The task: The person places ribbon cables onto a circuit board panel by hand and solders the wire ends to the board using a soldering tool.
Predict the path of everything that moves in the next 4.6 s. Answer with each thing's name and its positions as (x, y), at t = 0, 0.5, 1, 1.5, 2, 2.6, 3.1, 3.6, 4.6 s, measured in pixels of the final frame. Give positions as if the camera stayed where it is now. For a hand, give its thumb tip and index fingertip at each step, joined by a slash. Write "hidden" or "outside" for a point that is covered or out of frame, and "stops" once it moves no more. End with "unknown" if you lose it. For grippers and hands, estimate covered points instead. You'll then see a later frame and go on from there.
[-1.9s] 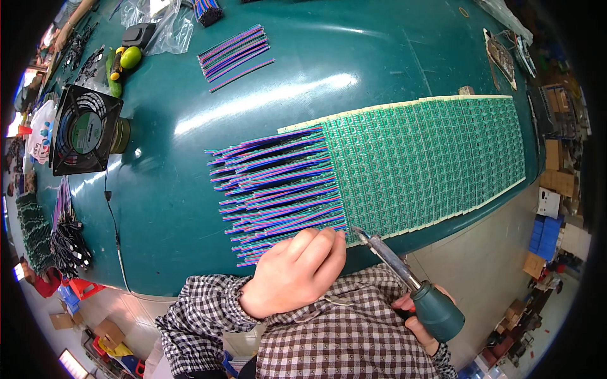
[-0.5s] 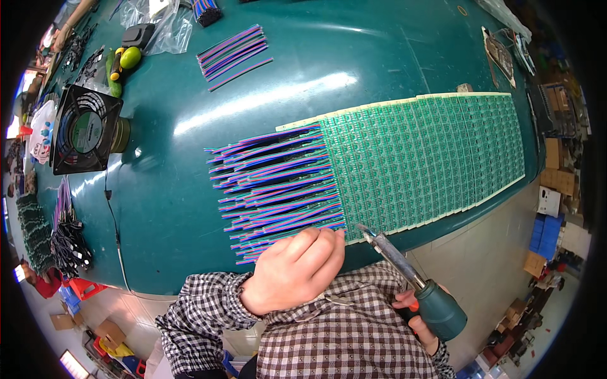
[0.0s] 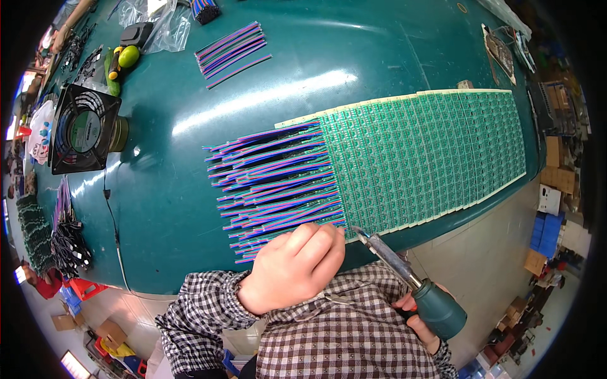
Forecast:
green soldering gun: (429, 296) (426, 295) (428, 296) (429, 296) (426, 297) (429, 299) (426, 298) (423, 298) (466, 262)
right hand: (400, 319)/(406, 298) (393, 319)/(404, 290) (397, 321)/(403, 300) (399, 320)/(403, 300) (394, 322)/(401, 299) (398, 321)/(403, 299) (395, 322)/(405, 294) (392, 322)/(401, 295) (458, 291)/(436, 255)

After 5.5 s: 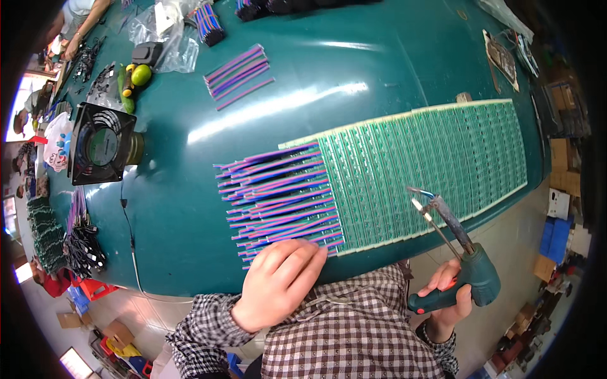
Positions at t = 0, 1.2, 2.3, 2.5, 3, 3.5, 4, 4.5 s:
green soldering gun: (474, 262) (478, 249) (437, 303) (430, 306) (425, 309) (422, 307) (423, 308) (542, 234)
multicolored ribbon cable: (246, 94) (283, 183) (274, 263) stops
left hand: (305, 272)/(323, 255) (273, 188)/(274, 182) (329, 265)/(341, 249) (329, 266)/(340, 249) (329, 265)/(340, 250) (331, 264)/(342, 250) (327, 266)/(339, 250) (321, 267)/(335, 247)
right hand: (467, 292)/(446, 257) (469, 277)/(445, 245) (420, 325)/(415, 300) (404, 327)/(405, 311) (394, 329)/(402, 311) (389, 330)/(403, 304) (394, 329)/(400, 310) (534, 242)/(533, 216)

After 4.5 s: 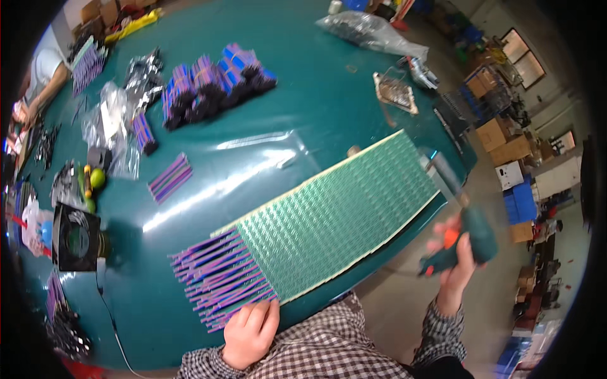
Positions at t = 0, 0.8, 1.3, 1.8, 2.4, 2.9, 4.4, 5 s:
green soldering gun: (470, 223) (527, 192) (398, 315) (378, 329) stops
right hand: (462, 234)/(456, 213) (521, 191)/(514, 179) (390, 341)/(379, 319) (357, 354)/(360, 335) (354, 354)/(358, 337) (356, 354)/(358, 333) (354, 358)/(360, 335) (358, 357)/(360, 338)

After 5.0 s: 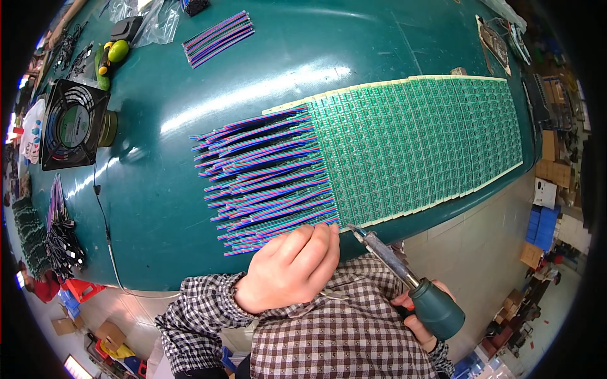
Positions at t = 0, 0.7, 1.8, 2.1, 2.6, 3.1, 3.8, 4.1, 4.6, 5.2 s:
green soldering gun: (427, 295) (423, 294) (423, 295) (422, 295) (428, 295) (479, 225) (487, 183) (485, 183) (490, 166) (451, 151)
multicolored ribbon cable: hidden hidden hidden hidden hidden hidden (261, 64) (262, 69) (341, 141) (393, 209)
left hand: (320, 245)/(334, 230) (321, 245)/(336, 230) (319, 245)/(334, 228) (319, 244)/(335, 228) (318, 247)/(333, 230) (313, 248)/(330, 227) (249, 66)/(241, 61) (249, 72)/(242, 66) (328, 148)/(330, 142) (386, 221)/(382, 212)
right hand: (396, 320)/(402, 296) (390, 321)/(402, 290) (392, 321)/(400, 295) (391, 321)/(400, 295) (395, 321)/(401, 298) (474, 254)/(446, 222) (490, 194)/(466, 177) (489, 196)/(462, 180) (488, 195)/(457, 160) (404, 199)/(415, 146)

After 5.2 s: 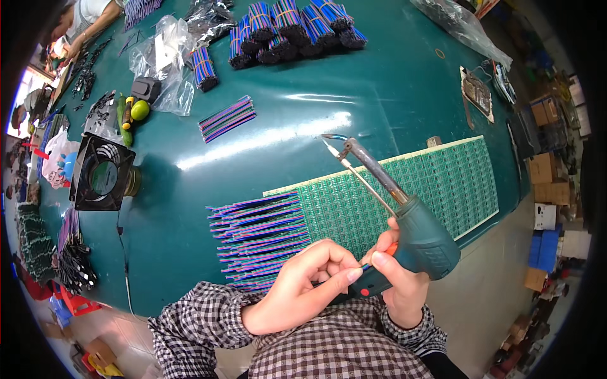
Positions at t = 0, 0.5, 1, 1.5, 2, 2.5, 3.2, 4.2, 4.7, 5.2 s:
green soldering gun: (414, 220) (414, 226) (409, 225) (409, 221) (413, 224) (444, 233) (422, 253) (402, 262) (396, 261) (401, 260)
multicolored ribbon cable: (361, 269) (359, 266) (326, 283) (328, 284) (361, 262) (291, 196) (306, 193) hidden hidden hidden
left hand: (354, 279)/(352, 271) (352, 275)/(349, 268) (350, 271)/(347, 265) (352, 280)/(348, 274) (348, 276)/(351, 262) (284, 224)/(292, 200) (293, 215)/(303, 194) stops
right hand: (370, 261)/(384, 217) (365, 265)/(385, 220) (362, 267)/(382, 220) (372, 261)/(383, 220) (365, 265)/(385, 221) (432, 255)/(423, 224) (409, 281)/(402, 259) (380, 286)/(397, 254) (376, 285)/(393, 254) (379, 284)/(382, 269)

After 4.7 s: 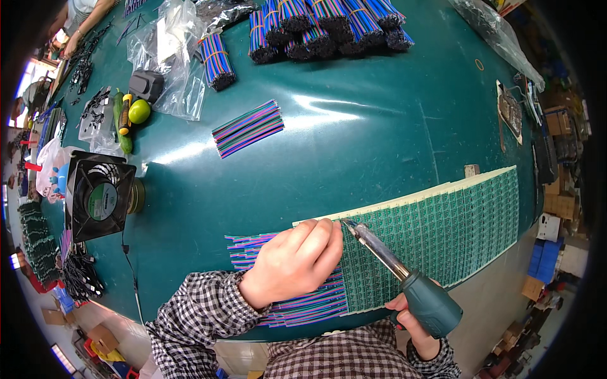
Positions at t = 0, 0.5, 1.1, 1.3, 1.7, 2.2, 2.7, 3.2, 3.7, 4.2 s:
right hand: (398, 312)/(416, 279) (403, 313)/(405, 294) (400, 312)/(400, 303) (404, 314)/(402, 305) (409, 314)/(406, 288) (405, 318)/(407, 297) (401, 318)/(411, 290) (400, 317)/(414, 284) (400, 315)/(414, 283) (403, 318)/(400, 305)

